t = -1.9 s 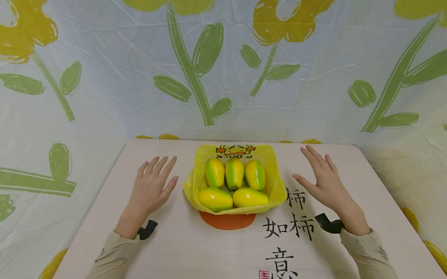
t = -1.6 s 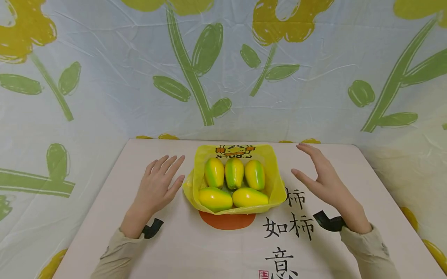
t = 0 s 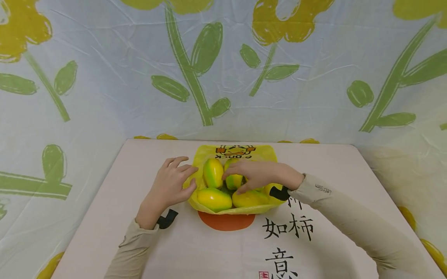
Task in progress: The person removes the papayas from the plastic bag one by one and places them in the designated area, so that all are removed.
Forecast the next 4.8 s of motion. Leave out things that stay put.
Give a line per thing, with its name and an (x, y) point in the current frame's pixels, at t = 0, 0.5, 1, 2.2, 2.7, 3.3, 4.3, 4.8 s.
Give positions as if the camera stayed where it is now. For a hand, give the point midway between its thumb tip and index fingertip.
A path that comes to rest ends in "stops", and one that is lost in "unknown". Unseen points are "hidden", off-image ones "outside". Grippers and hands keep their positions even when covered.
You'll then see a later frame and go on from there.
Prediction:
yellow-green papaya: (250, 198) (248, 199) (247, 201) (248, 200) (248, 193) (251, 181) (290, 157) (299, 151)
right hand: (230, 188) (248, 200) (246, 201) (242, 200) (250, 188) (256, 181) (298, 160) (304, 153)

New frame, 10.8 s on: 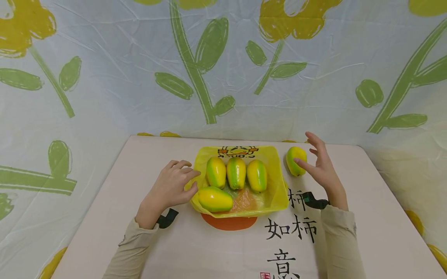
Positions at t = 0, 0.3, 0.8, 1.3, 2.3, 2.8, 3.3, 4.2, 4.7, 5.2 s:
yellow-green papaya: (216, 199) (216, 199) (216, 199) (216, 199) (216, 199) (217, 203) (218, 206) (218, 205) (219, 202) (223, 189)
right hand: (303, 147) (293, 152) (276, 164) (251, 163) (216, 193) (218, 202) (218, 204) (221, 205) (220, 201) (225, 188)

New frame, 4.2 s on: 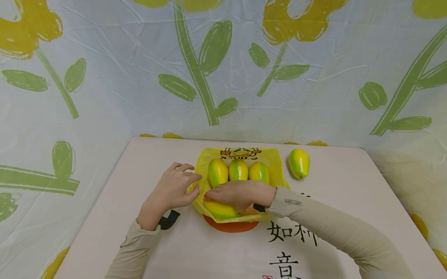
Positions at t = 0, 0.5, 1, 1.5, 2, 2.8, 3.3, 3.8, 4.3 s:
yellow-green papaya: (221, 207) (221, 203) (226, 191) (238, 184) (256, 181) (303, 163) (325, 155) (331, 156) (326, 163)
right hand: (223, 206) (223, 202) (228, 190) (240, 185) (264, 180) (309, 166) (331, 158) (336, 158) (331, 165)

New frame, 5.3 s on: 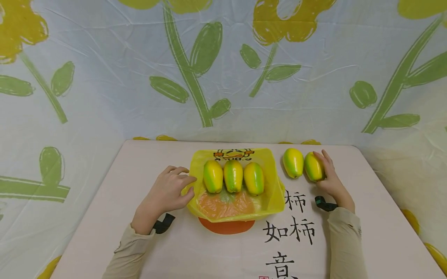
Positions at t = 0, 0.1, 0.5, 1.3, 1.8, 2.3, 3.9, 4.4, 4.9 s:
right hand: (318, 169) (317, 169) (316, 167) (317, 165) (317, 165) (317, 164) (317, 151) (300, 158) (276, 166)

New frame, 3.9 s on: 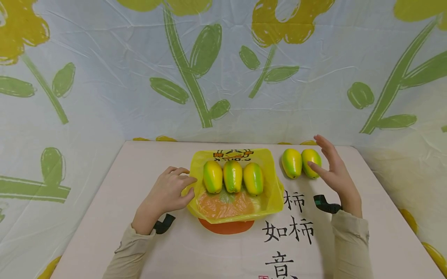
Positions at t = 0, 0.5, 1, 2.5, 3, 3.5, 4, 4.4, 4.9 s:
right hand: (316, 151) (299, 158) (275, 166) (250, 181) (251, 185) (252, 185) (250, 183) (250, 181) (256, 179)

